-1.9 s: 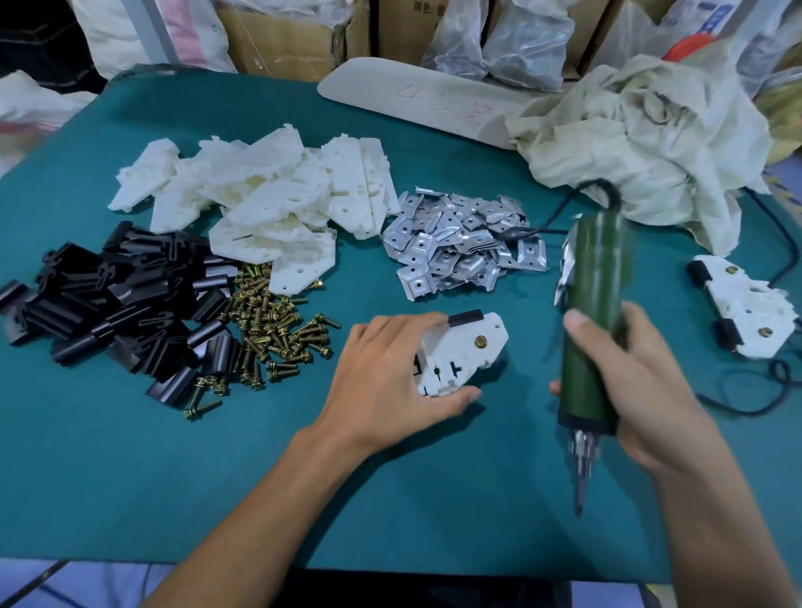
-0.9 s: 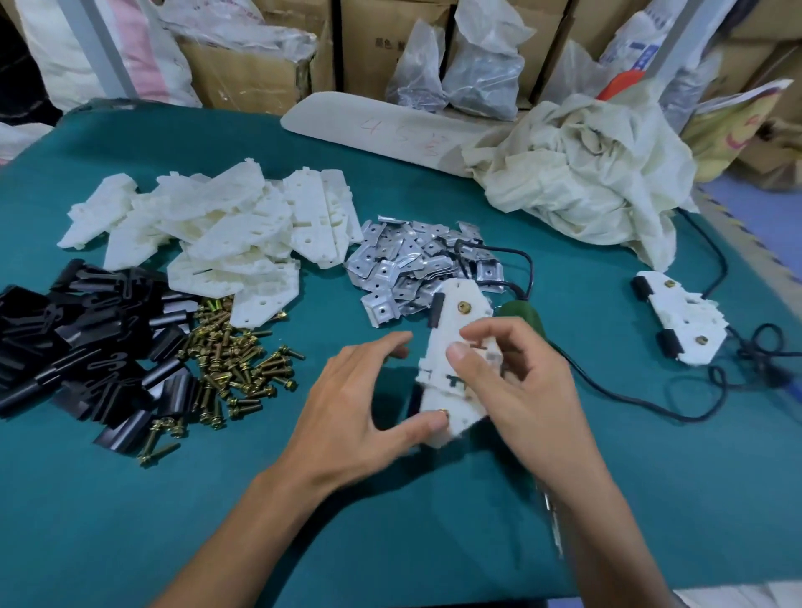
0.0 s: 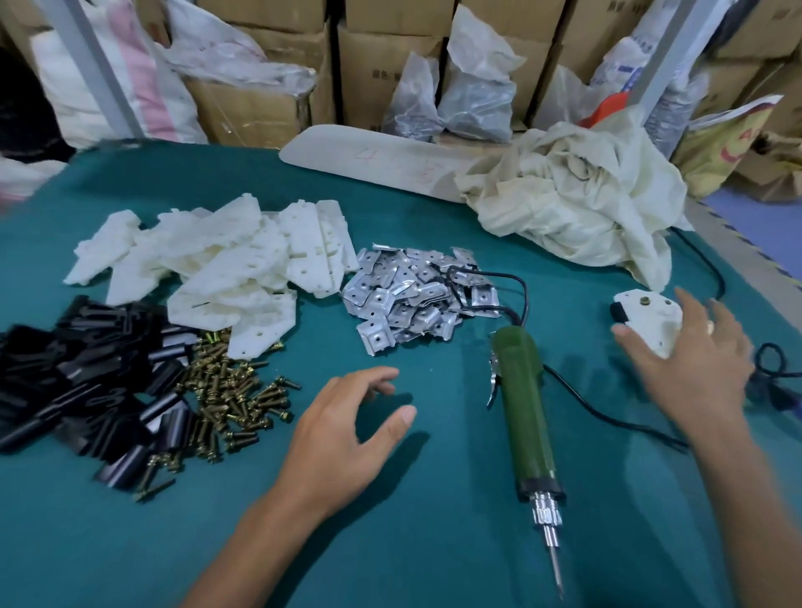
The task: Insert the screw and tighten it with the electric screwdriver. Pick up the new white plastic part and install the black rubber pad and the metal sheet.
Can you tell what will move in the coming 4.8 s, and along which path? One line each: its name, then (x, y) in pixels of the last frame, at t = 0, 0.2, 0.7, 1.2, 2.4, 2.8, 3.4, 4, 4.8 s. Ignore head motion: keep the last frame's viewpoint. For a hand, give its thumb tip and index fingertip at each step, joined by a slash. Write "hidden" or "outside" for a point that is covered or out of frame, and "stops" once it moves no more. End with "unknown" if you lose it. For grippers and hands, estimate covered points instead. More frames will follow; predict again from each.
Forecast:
green electric screwdriver: (529, 426) (524, 416) (547, 394) (557, 405) stops
white plastic plate: hidden hidden (229, 229) (240, 224) (408, 444) (393, 429) (390, 429) (392, 428) (384, 436)
black rubber pad: hidden hidden hidden hidden hidden hidden hidden (112, 338) (386, 388)
left hand: (408, 413)/(397, 374) (366, 353)/(359, 322) (263, 282)/(245, 261) (233, 233)/(220, 229) (356, 389)/(377, 380) (348, 384)/(347, 363) (175, 324)/(179, 322) (144, 339)/(117, 314) (378, 387)/(376, 354)
right hand: (611, 326)/(666, 302) (486, 461)/(501, 389) (537, 447)/(538, 361) (404, 395)/(398, 370) (392, 409)/(396, 388) (398, 407)/(390, 359) (399, 398)/(412, 422) (404, 391)/(404, 400) (402, 398)/(397, 365)

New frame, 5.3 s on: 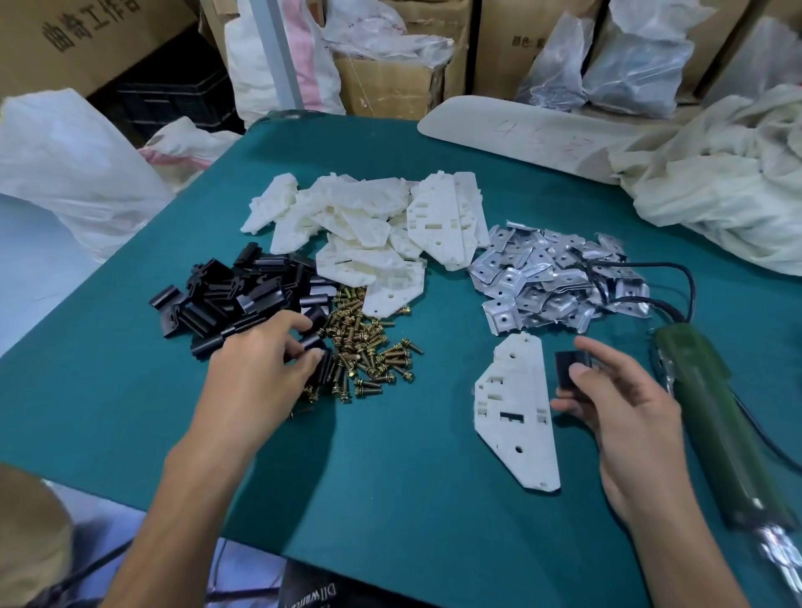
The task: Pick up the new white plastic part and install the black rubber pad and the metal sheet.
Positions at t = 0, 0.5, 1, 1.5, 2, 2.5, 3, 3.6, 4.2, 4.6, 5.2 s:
white plastic plate: (516, 411) (516, 411) (522, 414) (537, 411) (532, 418) (528, 418) (527, 423) (503, 360) (499, 352) (499, 350) (536, 438)
black rubber pad: (573, 369) (576, 368) (572, 367) (579, 366) (554, 365) (551, 363) (548, 369) (517, 309) (508, 302) (509, 303) (563, 390)
black rubber pad: (308, 341) (334, 327) (401, 331) (459, 336) (459, 336) (459, 336) (455, 340) (560, 321) (550, 399) (529, 390) (562, 496)
left hand: (317, 344)/(309, 321) (378, 321)/(369, 305) (539, 366)/(483, 343) (542, 380)/(534, 341) (547, 376)/(523, 356) (543, 374)/(519, 347) (545, 377)/(515, 333) (506, 323)/(486, 308) (499, 351)/(477, 307) (497, 349)/(476, 302) (539, 430)/(536, 353)
right hand: (575, 367)/(576, 340) (577, 367)/(577, 343) (579, 365)/(581, 345) (577, 368)/(569, 346) (556, 363)/(566, 346) (554, 360)/(564, 341) (443, 316)/(464, 315) (571, 310)/(561, 305) (554, 378)/(539, 373) (538, 376)/(541, 370) (603, 346)/(586, 366)

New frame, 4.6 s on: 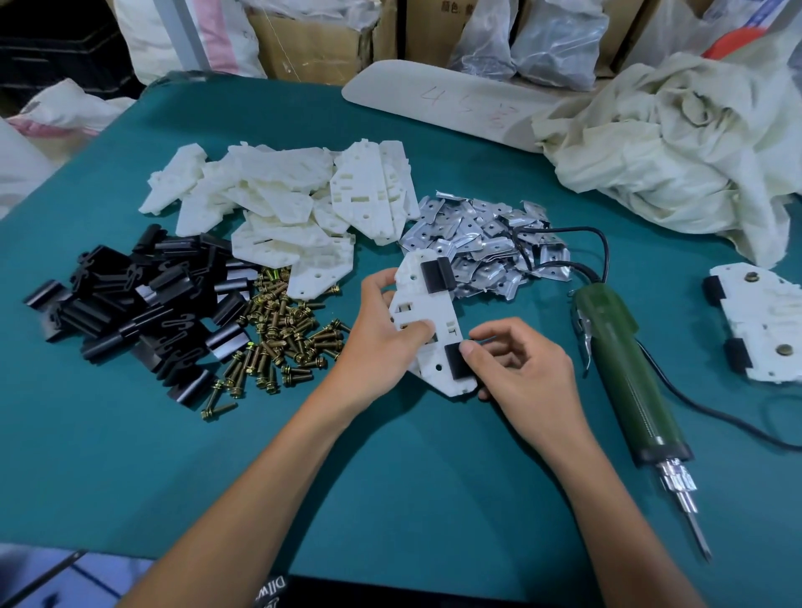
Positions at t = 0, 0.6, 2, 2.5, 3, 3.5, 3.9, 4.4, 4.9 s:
white plastic plate: (430, 323) (467, 407) (452, 409) (452, 409) (452, 409) (452, 409) (452, 409) (448, 392) (442, 393)
black rubber pad: (437, 275) (491, 357) (485, 359) (485, 359) (485, 359) (493, 359) (494, 355) (502, 341) (496, 339)
black rubber pad: (460, 360) (493, 458) (484, 453) (484, 453) (484, 453) (484, 453) (484, 453) (470, 444) (466, 445)
silver metal sheet: (434, 286) (434, 286) (434, 286) (441, 299) (438, 303) (486, 350) (487, 348) (486, 334) (480, 331)
left hand: (429, 322)/(405, 276) (470, 398)/(464, 323) (395, 290)/(406, 233) (401, 310)/(439, 240) (418, 314)/(427, 237) (459, 366)/(480, 275) (461, 364)/(479, 278) (463, 351)/(457, 320) (457, 344)/(444, 365)
right hand: (467, 345)/(470, 339) (527, 310)/(513, 331) (528, 309)/(515, 333) (522, 309)/(510, 334) (517, 315)/(509, 342) (507, 330)/(494, 342) (490, 344)/(488, 343) (489, 339)/(502, 327) (487, 338)/(496, 327)

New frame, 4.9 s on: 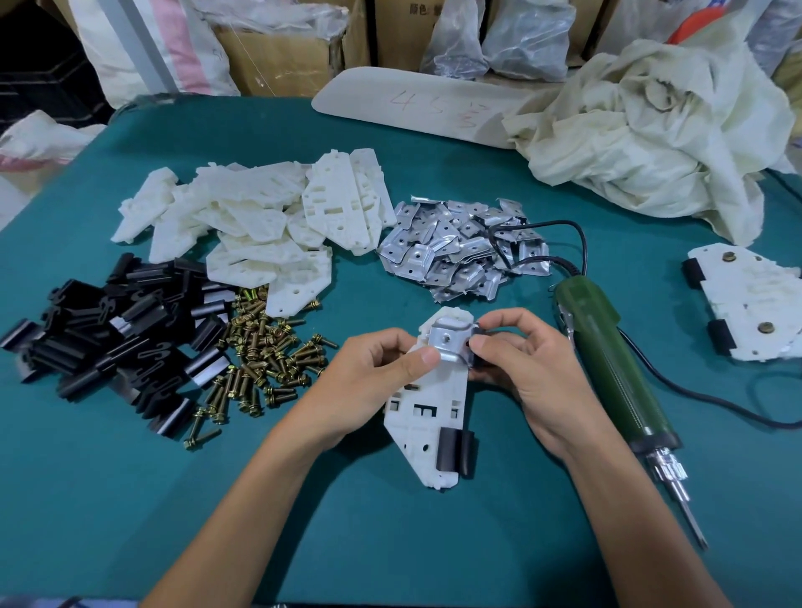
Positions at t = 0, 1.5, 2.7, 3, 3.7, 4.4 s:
white plastic plate: (429, 401) (442, 398) (462, 393) stops
black rubber pad: (456, 451) (472, 444) (476, 432) stops
silver metal sheet: (451, 340) (448, 339) (459, 335) (459, 335) (464, 332) (468, 331)
left hand: (436, 351)/(427, 373) (456, 349)/(433, 291) (420, 240)/(395, 206) (424, 229)/(391, 197) (406, 224)/(394, 176) (415, 235)/(392, 186)
right hand: (468, 341)/(477, 329) (468, 333)/(478, 324) (475, 329)/(484, 318) stops

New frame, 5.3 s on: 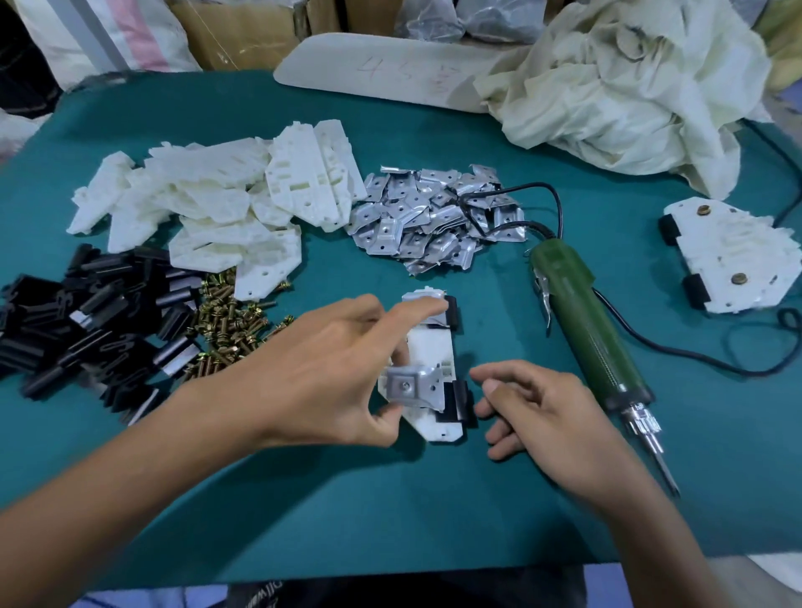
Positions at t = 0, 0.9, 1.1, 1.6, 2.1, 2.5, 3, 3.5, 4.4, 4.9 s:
white plastic plate: (429, 355) (429, 355) (429, 355) (429, 355) (418, 374) (419, 375) (412, 375) (404, 327) (383, 228) (382, 231)
black rubber pad: (452, 313) (452, 313) (452, 313) (452, 313) (427, 320) (424, 316) (413, 319) (423, 269) (429, 177) (427, 183)
black rubber pad: (456, 401) (462, 398) (460, 398) (466, 392) (460, 399) (462, 400) (462, 400) (452, 363) (436, 279) (434, 281)
silver metal sheet: (432, 316) (432, 316) (432, 316) (432, 316) (395, 324) (393, 323) (382, 329) (384, 275) (388, 166) (385, 172)
silver metal sheet: (412, 386) (430, 401) (429, 399) (440, 396) (430, 408) (430, 407) (431, 411) (421, 369) (412, 285) (412, 287)
left hand: (402, 412)/(447, 294) (424, 417)/(458, 312) (432, 418)/(458, 304) (443, 421)/(462, 299) (426, 434)/(447, 336) (422, 433)/(435, 348) (423, 436)/(429, 357) (413, 393)/(408, 335) (371, 277)/(367, 228) (394, 297)/(370, 224)
right hand: (489, 384)/(472, 379) (467, 395)/(460, 390) (466, 392)/(454, 385) (465, 389)/(448, 382) (457, 390)/(456, 392) (459, 393)/(457, 394) (459, 394)/(452, 388) (440, 362)/(438, 334) (431, 284)/(426, 260) (432, 281)/(430, 262)

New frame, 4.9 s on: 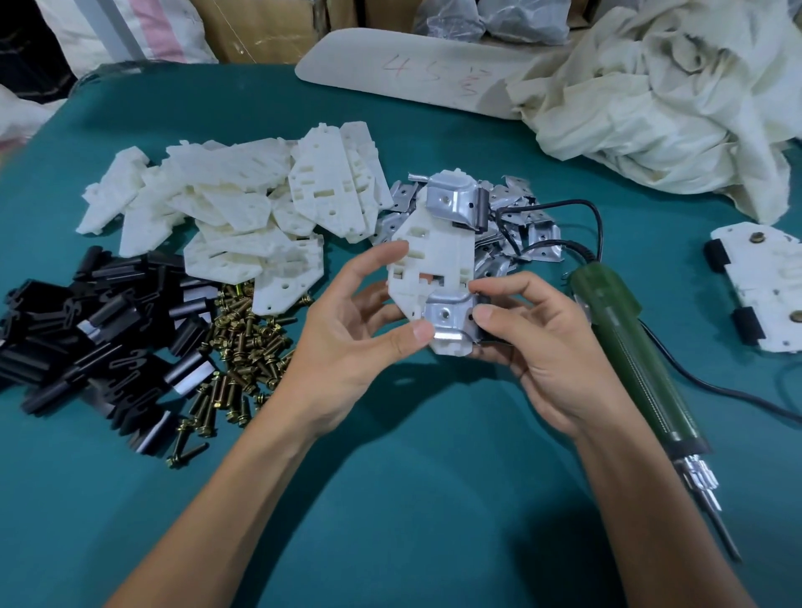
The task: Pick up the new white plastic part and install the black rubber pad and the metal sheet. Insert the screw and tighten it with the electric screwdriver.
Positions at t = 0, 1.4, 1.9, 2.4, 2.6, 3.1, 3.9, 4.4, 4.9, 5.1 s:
white plastic plate: (434, 263) (405, 257) (413, 260) (432, 278) (439, 294) (469, 360) stops
black rubber pad: (482, 208) (440, 202) (449, 202) (457, 234) (393, 285) (419, 398) stops
black rubber pad: (482, 316) (452, 296) (460, 300) (465, 349) (432, 387) (526, 406) stops
silver metal sheet: (451, 203) (408, 199) (414, 201) (443, 228) hidden hidden hidden hidden hidden hidden
silver metal sheet: (451, 316) (414, 297) (421, 302) (451, 357) hidden hidden hidden hidden hidden hidden
brass screw: hidden hidden hidden hidden hidden hidden (391, 304) (529, 350) (526, 358) (522, 362)
brass screw: hidden hidden hidden hidden hidden hidden hidden (316, 376) (415, 346) (420, 352)
left hand: (432, 327)/(409, 245) (378, 287)/(394, 272) (384, 291)/(400, 279) (438, 324)/(419, 299) (476, 375)/(451, 326) (303, 370)/(304, 348) (323, 357)/(313, 363) (316, 348)/(325, 344) (415, 349)/(431, 336) (412, 355)/(431, 340)
right hand: (471, 309)/(473, 290) (454, 320)/(450, 261) (455, 332)/(456, 266) (450, 300)/(448, 276) (429, 308)/(443, 306) (444, 316)/(444, 327) (391, 313)/(381, 306) (529, 353)/(524, 345) (529, 365)/(520, 354) (532, 367)/(516, 351)

